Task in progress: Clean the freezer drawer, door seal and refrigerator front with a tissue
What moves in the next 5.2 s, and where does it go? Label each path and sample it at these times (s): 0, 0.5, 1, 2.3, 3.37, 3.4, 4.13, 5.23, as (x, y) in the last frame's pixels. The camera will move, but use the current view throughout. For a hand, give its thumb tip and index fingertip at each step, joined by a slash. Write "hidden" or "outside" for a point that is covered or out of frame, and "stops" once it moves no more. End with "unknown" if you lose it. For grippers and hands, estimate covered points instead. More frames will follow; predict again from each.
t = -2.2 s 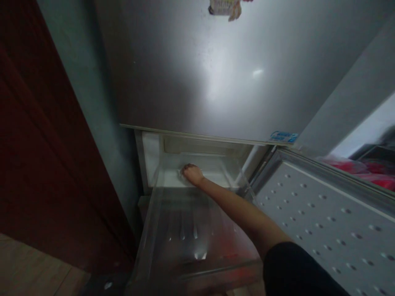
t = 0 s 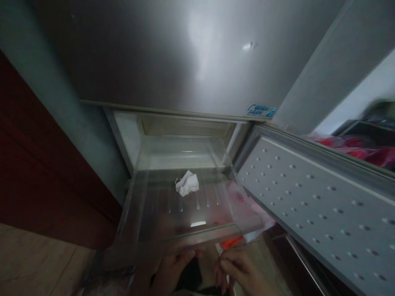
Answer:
white tissue: (187, 183) (187, 183) (187, 183) (230, 222) (241, 225) (241, 226) (220, 202) (213, 196)
clear plastic freezer drawer: (183, 200) (188, 200) (191, 197) (183, 197) (181, 193) (181, 193) (188, 193) (190, 194)
left hand: (194, 249)/(200, 253) (193, 258)/(194, 245) (195, 203)/(194, 208) (229, 220)/(229, 222) (235, 229)/(235, 225) (235, 230)/(235, 224) (221, 199)/(219, 203) (213, 192)/(212, 196)
right hand: (222, 261)/(215, 273) (206, 242)/(201, 259) (204, 243)/(195, 263) (198, 255)/(190, 257) (199, 255)/(194, 261) (199, 255)/(194, 261) (204, 250)/(200, 255) (208, 246)/(200, 255)

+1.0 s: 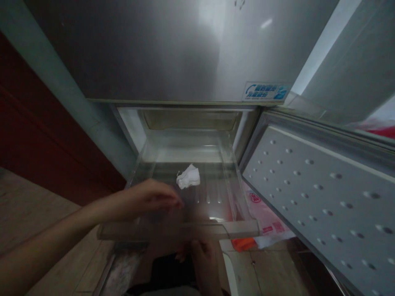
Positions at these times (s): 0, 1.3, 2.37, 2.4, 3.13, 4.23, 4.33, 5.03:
white tissue: (189, 177) (230, 221) (236, 226) (236, 227) (219, 199) (214, 192) (218, 200) (230, 223)
left hand: (184, 196)/(186, 201) (230, 219)/(229, 221) (230, 229)/(229, 224) (230, 229)/(229, 224) (220, 196)/(218, 199) (215, 188)/(214, 191) (220, 195)/(215, 198) (229, 222)/(231, 225)
right hand: (190, 236)/(180, 254) (187, 247)/(180, 247) (187, 247)/(183, 252) (187, 247)/(183, 252) (193, 244)/(188, 248) stops

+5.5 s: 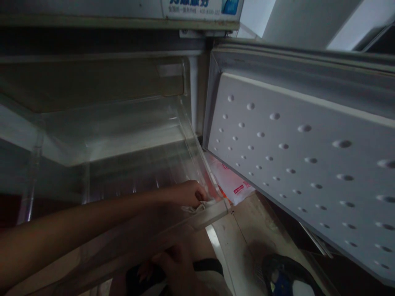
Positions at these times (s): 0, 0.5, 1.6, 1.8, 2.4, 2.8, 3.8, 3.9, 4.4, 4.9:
white tissue: (197, 206) (208, 211) (210, 209) (203, 204) (203, 211) (201, 204) (189, 209) (189, 207) (182, 204) (171, 214)
clear plastic freezer drawer: (128, 183) (127, 183) (129, 183) (128, 183) (132, 185) (129, 188) stops
left hand: (203, 209)/(205, 211) (199, 211)/(201, 214) (205, 212)/(207, 214) (199, 203)/(196, 207) (201, 212)/(199, 213) (197, 202)/(193, 210) (187, 206)/(188, 211) (189, 204)/(186, 210) (181, 205)/(177, 212) (171, 212)/(172, 218)
right hand: (149, 255)/(144, 258) (152, 255)/(148, 257) (155, 250)/(150, 264) (155, 251)/(150, 263) (156, 250)/(148, 263) (156, 251)/(147, 268) (153, 249)/(143, 269) (154, 250)/(145, 270) (151, 249)/(142, 271) (152, 248)/(147, 268)

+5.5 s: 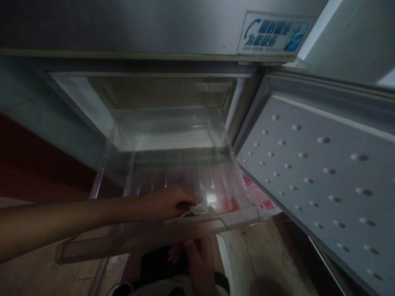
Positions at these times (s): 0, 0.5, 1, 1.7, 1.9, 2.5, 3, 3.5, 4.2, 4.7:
white tissue: (192, 212) (189, 210) (188, 210) (181, 208) (177, 210) (166, 210) (144, 224) (156, 212) (122, 231) hidden
clear plastic freezer drawer: (170, 183) (170, 181) (170, 181) (170, 180) (171, 179) (172, 178) (173, 177) (177, 177) (178, 176) (180, 176)
left hand: (191, 210)/(190, 217) (186, 210)/(188, 216) (184, 211)/(185, 220) (176, 209)/(180, 216) (173, 211)/(175, 219) (161, 211)/(169, 217) (142, 219)/(140, 230) (151, 217)/(158, 220) (110, 237)/(125, 242) (141, 223)/(143, 226)

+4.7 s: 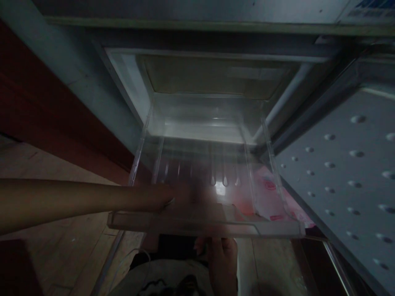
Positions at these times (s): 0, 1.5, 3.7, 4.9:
white tissue: hidden (147, 207) hidden (176, 202)
left hand: (165, 205)/(166, 208) (151, 204)/(147, 209) unknown

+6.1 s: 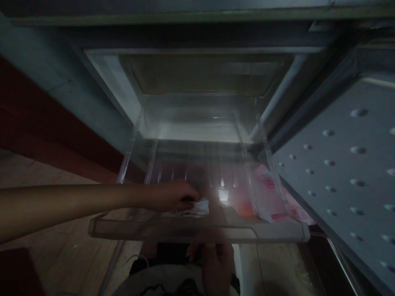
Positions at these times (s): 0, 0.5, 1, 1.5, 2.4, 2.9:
white tissue: hidden (204, 209) (216, 207) (229, 209) (228, 213) hidden
clear plastic freezer drawer: (199, 171) (196, 171) (191, 174) (192, 176) (193, 179) hidden

